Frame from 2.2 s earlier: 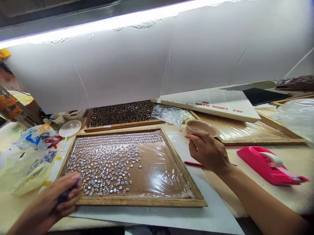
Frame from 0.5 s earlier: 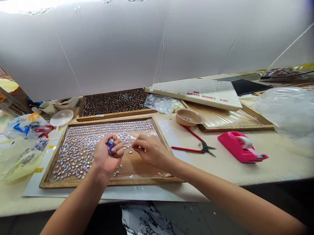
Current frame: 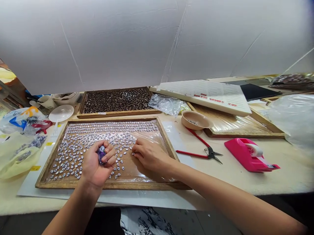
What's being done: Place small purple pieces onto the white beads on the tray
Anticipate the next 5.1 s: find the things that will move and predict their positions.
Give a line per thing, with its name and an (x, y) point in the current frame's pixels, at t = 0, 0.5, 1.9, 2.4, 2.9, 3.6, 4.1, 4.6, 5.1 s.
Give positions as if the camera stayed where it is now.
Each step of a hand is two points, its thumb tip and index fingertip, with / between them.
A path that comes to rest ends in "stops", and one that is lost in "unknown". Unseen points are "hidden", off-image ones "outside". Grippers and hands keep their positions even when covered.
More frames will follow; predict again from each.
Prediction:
handful of small purple pieces: (102, 154) (98, 157) (95, 157) (96, 157) (97, 157) (97, 157) (98, 157) (115, 160) (133, 168)
left hand: (107, 142)/(104, 146) (102, 144)/(100, 149) (100, 144)/(97, 150) (102, 144)/(99, 149) (102, 144)/(99, 149) (102, 145)/(100, 149) (103, 145)/(101, 149) (119, 146)/(118, 150) (142, 151)/(143, 152)
right hand: (136, 152)/(135, 155) (135, 146)/(134, 149) (127, 130)/(122, 135) (126, 131)/(119, 134) (125, 131)/(121, 134) (121, 132)/(122, 134) (121, 132)/(122, 134) (126, 139)/(123, 141) (136, 169)/(132, 175)

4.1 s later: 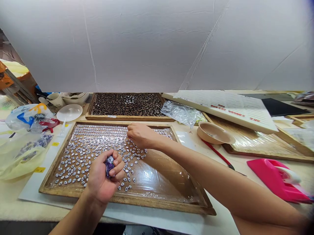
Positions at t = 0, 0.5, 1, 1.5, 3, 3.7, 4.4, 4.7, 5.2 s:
handful of small purple pieces: (109, 166) (129, 171) (152, 184) hidden (166, 192) (169, 189) (168, 193) (141, 192) (129, 189)
left hand: (115, 152)/(114, 158) (133, 156)/(134, 161) (163, 165)/(165, 167) unknown
right hand: (132, 138)/(132, 140) (143, 149)/(139, 150) (158, 188)/(153, 194) (165, 177)/(156, 182) (176, 185)/(182, 199) (150, 148)/(149, 152) (140, 141)/(138, 144) (119, 136)/(117, 138) (113, 136)/(113, 139)

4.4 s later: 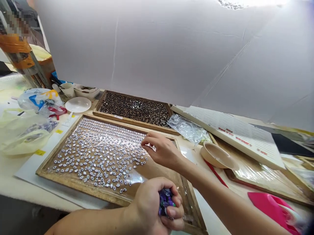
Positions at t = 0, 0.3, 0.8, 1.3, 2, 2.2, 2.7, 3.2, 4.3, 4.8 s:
handful of small purple pieces: (166, 201) (138, 194) (127, 189) (128, 189) (124, 184) (125, 183) (126, 184) (124, 183) (129, 183) (142, 185)
left hand: (172, 191)/(174, 193) (146, 183)/(146, 185) (136, 175)/(135, 179) (136, 176)/(136, 180) (133, 168)/(132, 175) (134, 168)/(133, 175) (134, 168)/(133, 175) (134, 167)/(132, 174) (136, 170)/(135, 172) (150, 173)/(148, 176)
right hand: (144, 145)/(141, 147) (123, 136)/(121, 138) (117, 135)/(116, 138) (117, 136)/(116, 138) (151, 157)/(148, 160) (153, 157)/(149, 159) (148, 151)/(147, 154) (121, 134)/(121, 137) (149, 147)/(145, 150) (153, 150)/(148, 151)

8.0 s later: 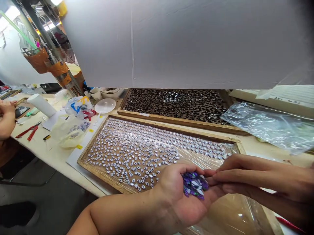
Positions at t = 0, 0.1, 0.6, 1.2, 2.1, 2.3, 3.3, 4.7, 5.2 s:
handful of small purple pieces: (195, 185) (198, 187) (195, 187) (197, 191) (199, 205) (199, 200) (204, 206) (197, 169) (209, 164)
left hand: (199, 169)/(205, 170) (201, 171)/(208, 171) (208, 176)/(217, 174) (208, 175)/(214, 177) (214, 186)/(220, 193) (216, 186)/(226, 190) (208, 191)/(227, 205) (202, 165)/(210, 172) (226, 167)/(224, 165)
right hand: (226, 187)/(210, 181) (231, 189)/(213, 182) (238, 169)/(223, 171) (219, 204)/(191, 187) (212, 215)/(191, 201) (208, 206)/(196, 205) (191, 158)/(182, 160) (223, 166)/(208, 164) (243, 163)/(226, 157)

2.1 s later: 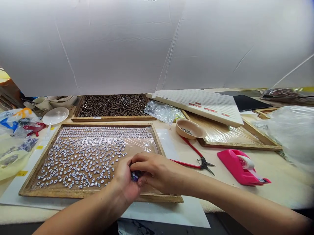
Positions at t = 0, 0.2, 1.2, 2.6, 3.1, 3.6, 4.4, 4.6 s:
handful of small purple pieces: (135, 175) (135, 171) (138, 174) (132, 151) (139, 145) (143, 147) (145, 150) (145, 149)
left hand: (141, 158)/(141, 161) (142, 158)/(143, 157) (138, 162)/(145, 166) (134, 147)/(137, 150) (146, 143)/(144, 142) (137, 146)/(145, 148) (147, 143)/(150, 147) (154, 140)/(158, 142)
right hand: (141, 176)/(130, 174) (139, 172)/(133, 175) (132, 145)/(128, 148) (146, 143)/(140, 145) (153, 138)/(146, 137) (156, 137)/(150, 136) (159, 135)/(152, 134) (162, 135)/(154, 133)

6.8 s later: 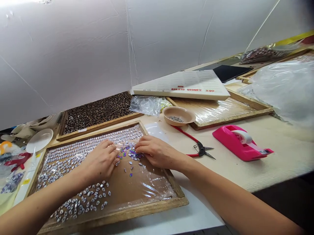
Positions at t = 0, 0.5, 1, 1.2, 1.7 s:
left hand: (119, 160)/(121, 155) (122, 164)/(123, 152) (120, 146)/(122, 149) stops

